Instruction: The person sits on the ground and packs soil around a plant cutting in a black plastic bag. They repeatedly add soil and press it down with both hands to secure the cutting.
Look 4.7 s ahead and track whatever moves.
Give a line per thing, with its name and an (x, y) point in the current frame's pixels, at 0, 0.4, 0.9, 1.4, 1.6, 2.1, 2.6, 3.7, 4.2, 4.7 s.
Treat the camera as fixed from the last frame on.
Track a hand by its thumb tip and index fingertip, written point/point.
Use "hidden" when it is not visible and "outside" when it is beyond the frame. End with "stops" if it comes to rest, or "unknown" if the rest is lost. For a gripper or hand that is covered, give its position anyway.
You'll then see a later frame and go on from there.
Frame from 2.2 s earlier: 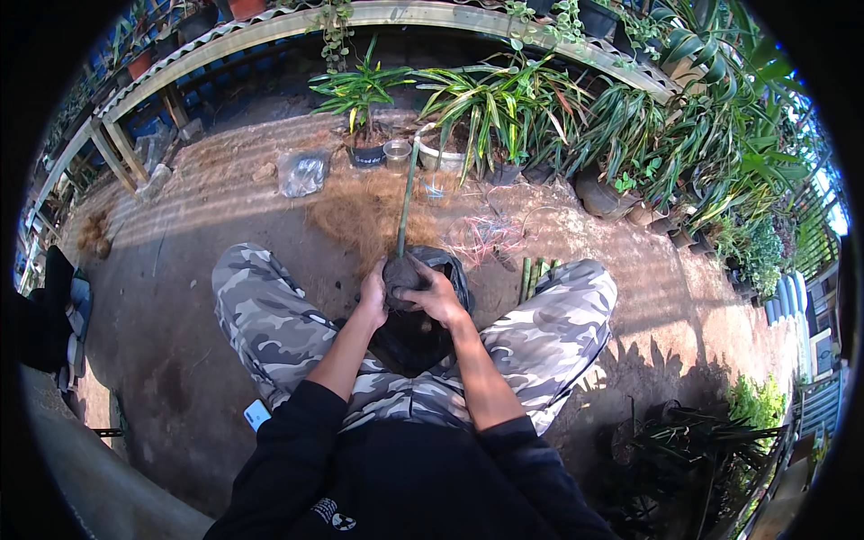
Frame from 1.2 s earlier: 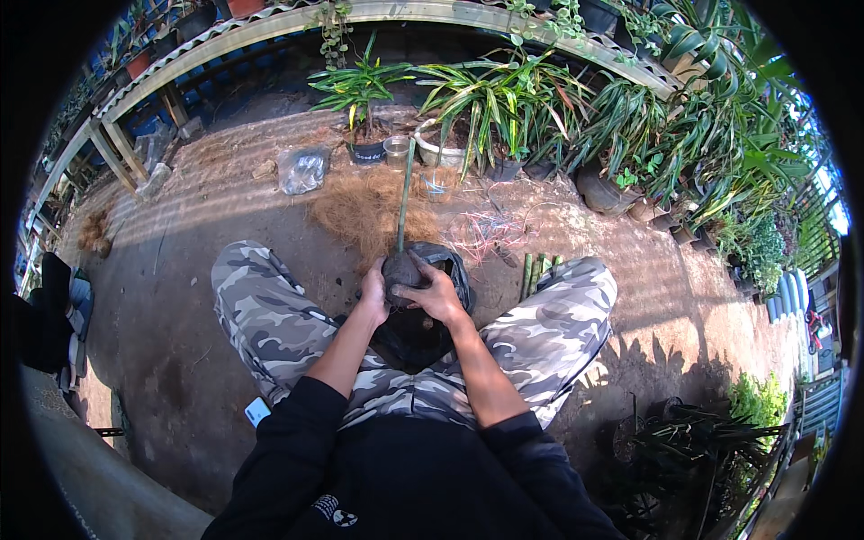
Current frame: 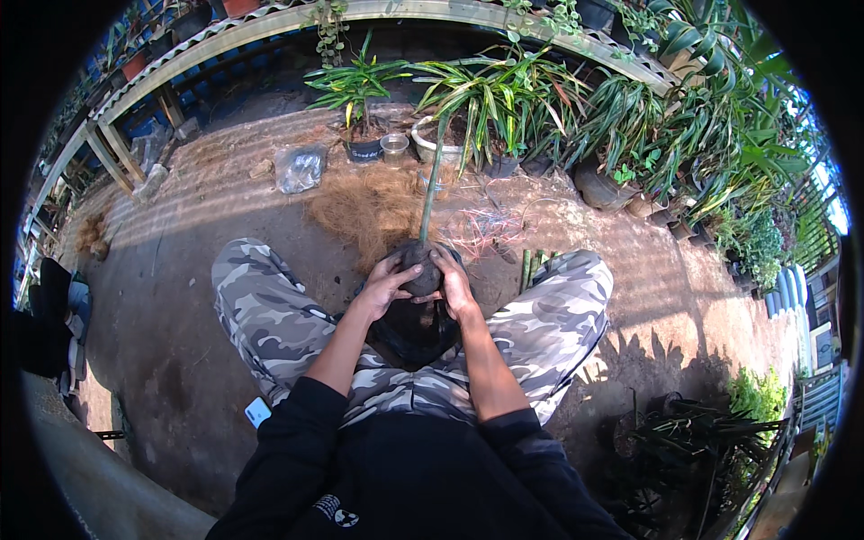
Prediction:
left hand: (419, 268)/(416, 256) (420, 278)/(416, 256) (425, 282)/(420, 257) (424, 284)/(419, 256) (425, 283)/(419, 252) (423, 285)/(415, 256) (418, 281)/(416, 259) (404, 256)/(415, 258) (396, 247)/(415, 254) (386, 252)/(412, 256)
right hand: (435, 252)/(429, 243) (441, 249)/(431, 241) (440, 253)/(431, 246) (446, 248)/(435, 246) (452, 246)/(431, 244) (443, 248)/(415, 250) (438, 253)/(414, 250) stops

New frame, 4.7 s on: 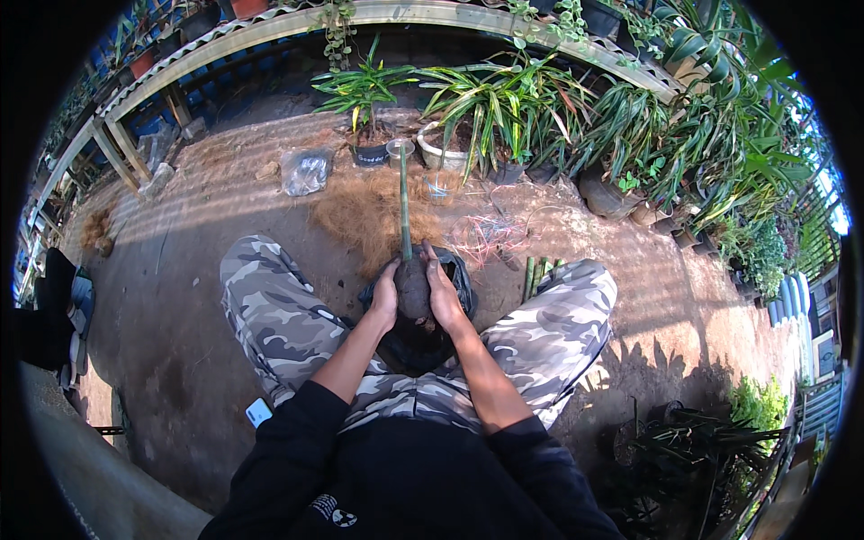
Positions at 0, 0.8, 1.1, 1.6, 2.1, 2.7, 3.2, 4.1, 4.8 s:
left hand: (390, 258)/(416, 263) (409, 256)/(426, 259) (395, 251)/(421, 261) (406, 259)/(414, 259) (405, 267)/(412, 266) (409, 271)/(418, 266) (410, 272)/(421, 261) (417, 284)/(424, 260) (419, 289)/(421, 261)
right hand: (436, 257)/(424, 246) (451, 262)/(421, 263) (446, 265)/(416, 263) (431, 267)/(410, 276) stops

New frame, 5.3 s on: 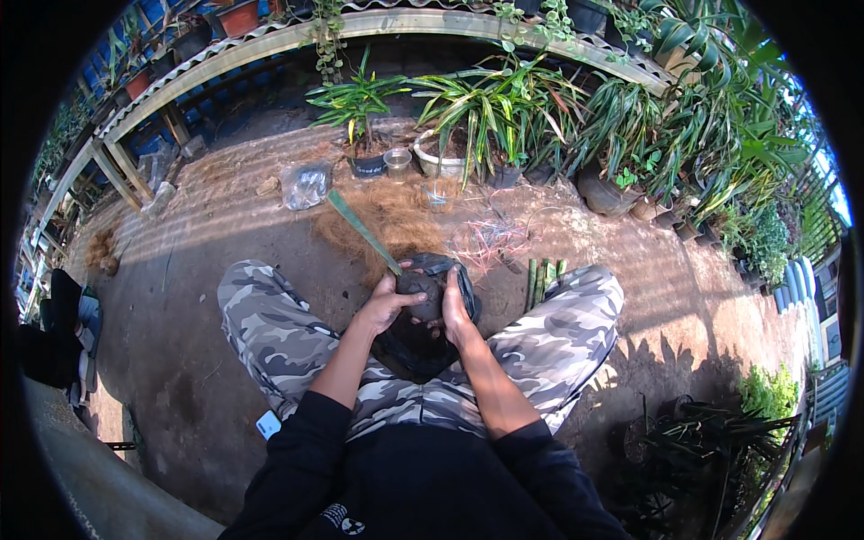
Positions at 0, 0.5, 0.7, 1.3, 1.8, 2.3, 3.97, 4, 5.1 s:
left hand: (422, 295)/(416, 266) (423, 292)/(416, 262) (423, 295)/(413, 263) (422, 302)/(409, 259) (423, 297)/(414, 257) (423, 284)/(409, 263) (400, 263)/(405, 259) (399, 263)/(404, 260) (404, 252)/(426, 268)
right hand: (457, 265)/(415, 281) (458, 263)/(422, 275) (457, 263)/(419, 275) (455, 261)/(415, 270) (457, 263)/(420, 266) (447, 264)/(415, 263) (439, 269)/(417, 260) (440, 268)/(420, 258) (463, 266)/(456, 252)

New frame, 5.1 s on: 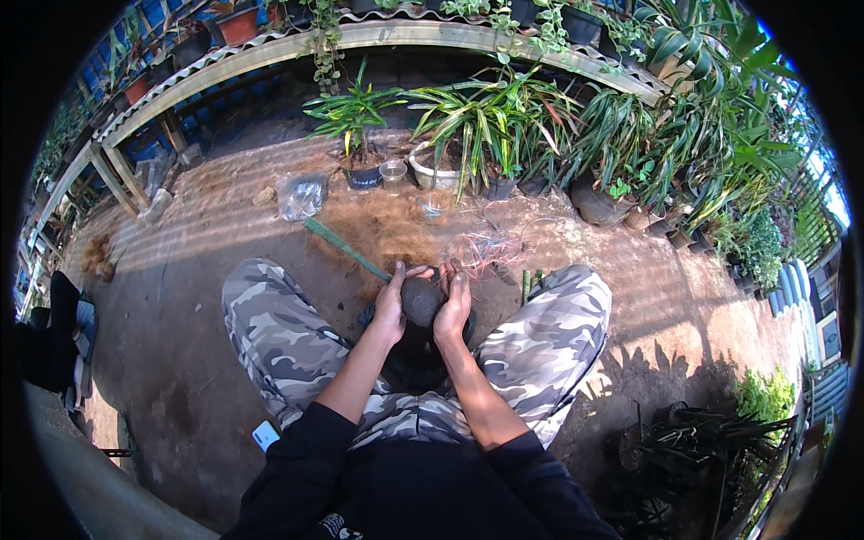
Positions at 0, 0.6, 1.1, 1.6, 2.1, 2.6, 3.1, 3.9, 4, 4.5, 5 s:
right hand: (457, 277)/(451, 263) (456, 280)/(450, 267) (468, 290)/(437, 280) (460, 277)/(447, 266) (464, 285)/(431, 274) (439, 271)/(419, 277) (444, 278)/(431, 274) (440, 283)/(429, 271) (436, 282)/(425, 270) (428, 281)/(427, 267) (403, 298)/(410, 273)

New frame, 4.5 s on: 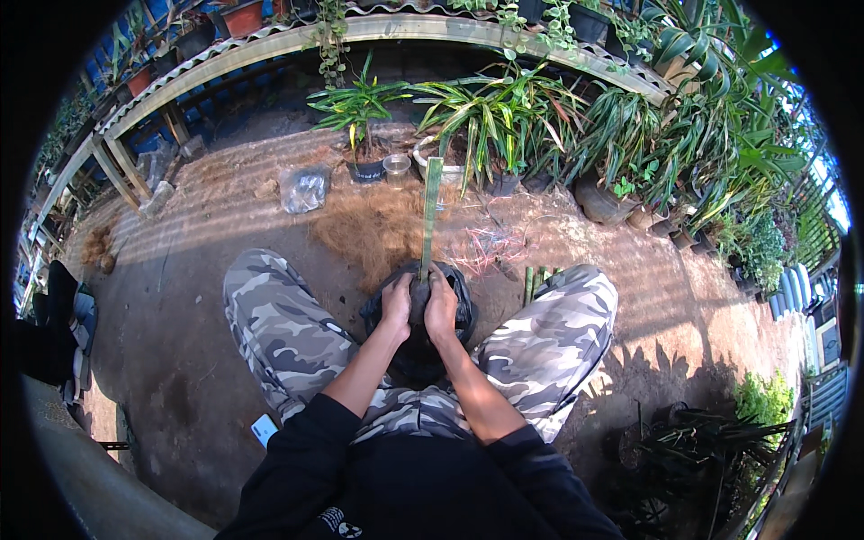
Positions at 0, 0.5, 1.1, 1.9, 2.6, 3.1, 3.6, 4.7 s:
left hand: (408, 274)/(420, 272) (408, 272)/(421, 272) (391, 265)/(419, 266) (406, 282)/(423, 279) (395, 278)/(416, 273) (399, 282)/(423, 276) (408, 283)/(428, 281) (402, 277)/(424, 274)
right hand: (431, 276)/(430, 262) (406, 292)/(414, 267) (421, 273)/(424, 267) (410, 285)/(416, 279) (427, 276)/(425, 273) (416, 276)/(418, 276) (420, 272)/(417, 274) (413, 278)/(413, 284)

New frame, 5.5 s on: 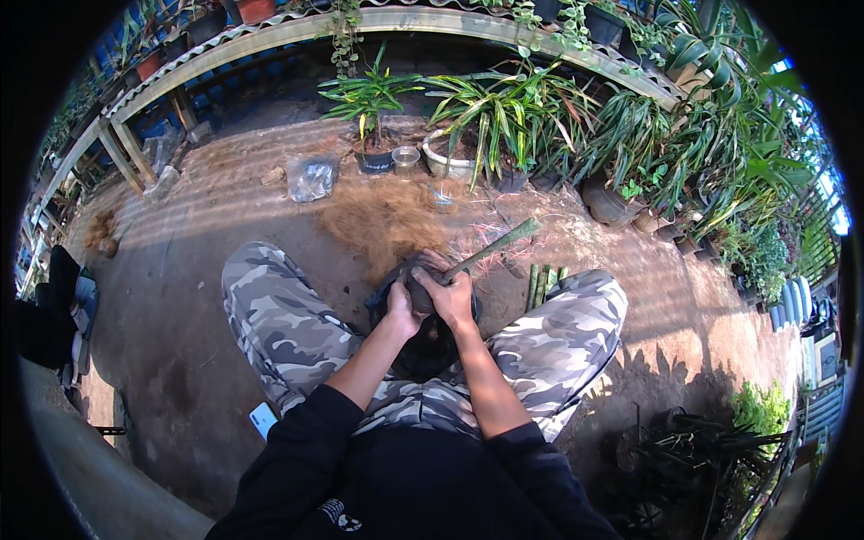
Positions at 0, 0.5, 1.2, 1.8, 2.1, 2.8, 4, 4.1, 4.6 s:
soil ball with green plant cutting: (421, 290) (419, 288) (421, 296) (412, 297) (420, 283) (420, 281) (384, 278) stops
left hand: (406, 271)/(429, 265) (400, 273)/(425, 269) (402, 275)/(425, 272) (398, 276)/(423, 272) (401, 267)/(422, 265) (401, 267)/(421, 262) (356, 270)/(385, 264) stops
right hand: (418, 269)/(425, 259) (411, 273)/(419, 257) (414, 271)/(414, 276) (414, 270)/(417, 274) (411, 274)/(425, 262) (430, 259)/(430, 253) (417, 301)/(411, 281) (416, 303)/(411, 284) (410, 297)/(417, 285)

